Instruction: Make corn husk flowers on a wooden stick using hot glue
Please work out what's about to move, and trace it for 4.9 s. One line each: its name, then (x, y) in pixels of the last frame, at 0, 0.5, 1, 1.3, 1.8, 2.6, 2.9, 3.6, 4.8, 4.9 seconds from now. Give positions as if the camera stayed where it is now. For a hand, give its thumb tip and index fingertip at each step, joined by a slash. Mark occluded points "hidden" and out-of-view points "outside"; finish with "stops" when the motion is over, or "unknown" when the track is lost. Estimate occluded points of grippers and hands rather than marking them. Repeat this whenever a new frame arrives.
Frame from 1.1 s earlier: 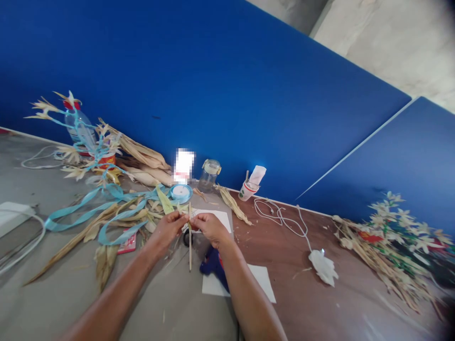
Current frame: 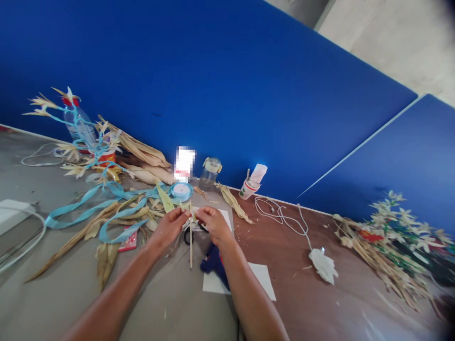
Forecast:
right hand: (197, 212)/(197, 217) (206, 204)/(205, 208) (203, 206)/(201, 210) (203, 206)/(199, 210) (203, 206)/(201, 211) (201, 207)/(198, 211) (201, 208)/(198, 211) (199, 208)/(197, 213) (202, 207)/(194, 213) (199, 210)/(193, 213)

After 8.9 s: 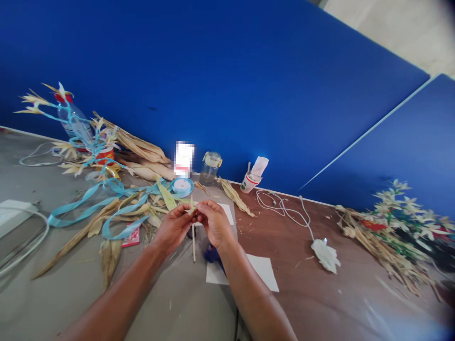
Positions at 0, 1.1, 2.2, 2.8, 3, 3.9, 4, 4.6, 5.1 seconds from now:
small corn husk flower: (193, 207) (192, 207) (194, 207) (196, 212) (196, 212) (199, 217) (200, 217) (200, 218) (193, 208)
left hand: (195, 212)/(193, 209) (194, 212)/(192, 209) (195, 213)/(195, 210) (197, 215)/(199, 212) (198, 215)/(199, 212) (201, 220)/(201, 219) (202, 221)/(202, 221) (202, 222)/(201, 223) (192, 212)/(191, 210)
right hand: (199, 207)/(199, 209) (197, 207)/(199, 210) (204, 200)/(202, 204) (199, 206)/(201, 210) (198, 206)/(201, 210) (199, 210)/(202, 213) (199, 211)/(203, 213) (199, 213)/(202, 215) (206, 199)/(204, 203)

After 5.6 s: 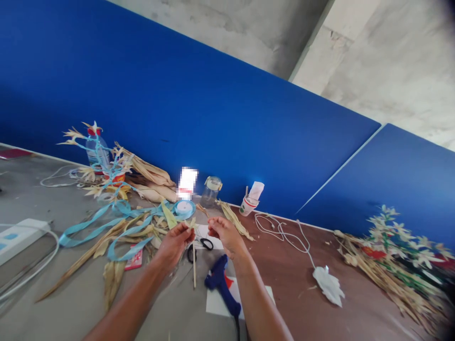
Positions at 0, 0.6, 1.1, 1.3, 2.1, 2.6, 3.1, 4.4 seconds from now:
small corn husk flower: (191, 224) (190, 226) (192, 226) (187, 223) (175, 214) (168, 212) (185, 224) (192, 235)
left hand: (194, 230)/(190, 229) (195, 231)/(192, 230) (193, 229)/(191, 228) (191, 227)/(188, 226) (179, 219)/(175, 219) (175, 218)/(171, 218) (187, 224)/(185, 224) (195, 230)/(192, 231)
right hand: (209, 221)/(209, 224) (207, 226)/(205, 228) (209, 226)/(204, 227) (208, 230)/(203, 231) (200, 226)/(197, 229) (186, 220)/(184, 220) (200, 219)/(201, 221) (199, 228)/(200, 234)

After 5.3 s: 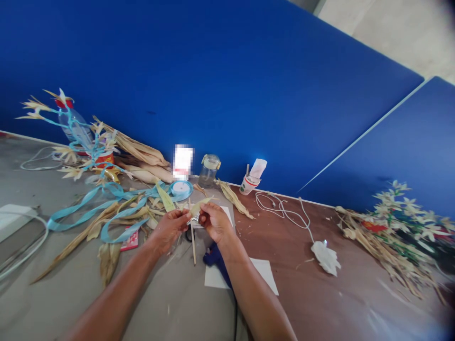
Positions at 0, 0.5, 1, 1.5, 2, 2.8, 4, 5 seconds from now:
small corn husk flower: (190, 217) (186, 210) (178, 205) (174, 206) (170, 204) (170, 203) (173, 203) (181, 209)
pale corn husk piece: (200, 206) (199, 206) (193, 204) (188, 202) (183, 200) (182, 200) (191, 201) (195, 209)
wooden stick: (193, 233) (193, 233) (193, 233) (193, 233) (193, 233) (188, 241) (171, 250) (171, 250)
left hand: (194, 215)/(191, 214) (188, 209)/(189, 208) (189, 211)/(187, 211) (184, 208)/(183, 208) (181, 205)/(178, 208) (180, 205)/(178, 209) (186, 208)/(184, 207) (191, 213)/(189, 216)
right hand: (200, 205)/(205, 209) (203, 203)/(207, 209) (198, 216)/(198, 214) (198, 225)/(200, 221) (192, 226)/(197, 224) (188, 238)/(187, 223) unknown

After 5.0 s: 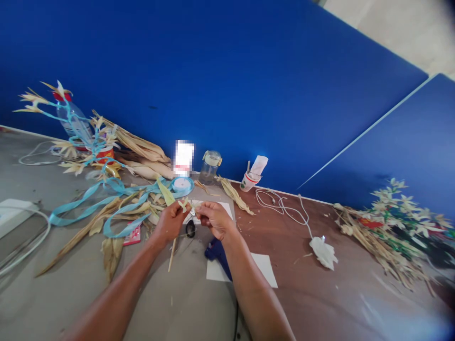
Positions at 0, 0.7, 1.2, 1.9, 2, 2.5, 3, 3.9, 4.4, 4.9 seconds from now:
small corn husk flower: (183, 205) (183, 204) (179, 204) (189, 209) (188, 208) (191, 203) (197, 206) (194, 205) (197, 206) (188, 202)
pale corn husk piece: (197, 205) (231, 190) (218, 196) (207, 195) (208, 195) (208, 195) (207, 195) (200, 196) (203, 196) hidden
right hand: (195, 208)/(200, 212) (233, 194)/(236, 195) (219, 199)/(220, 203) (202, 203)/(204, 208) (204, 201)/(206, 206) (204, 200)/(206, 204) (203, 200)/(204, 204) (197, 202)/(199, 206) (202, 201)/(204, 204) (201, 208)/(201, 209)

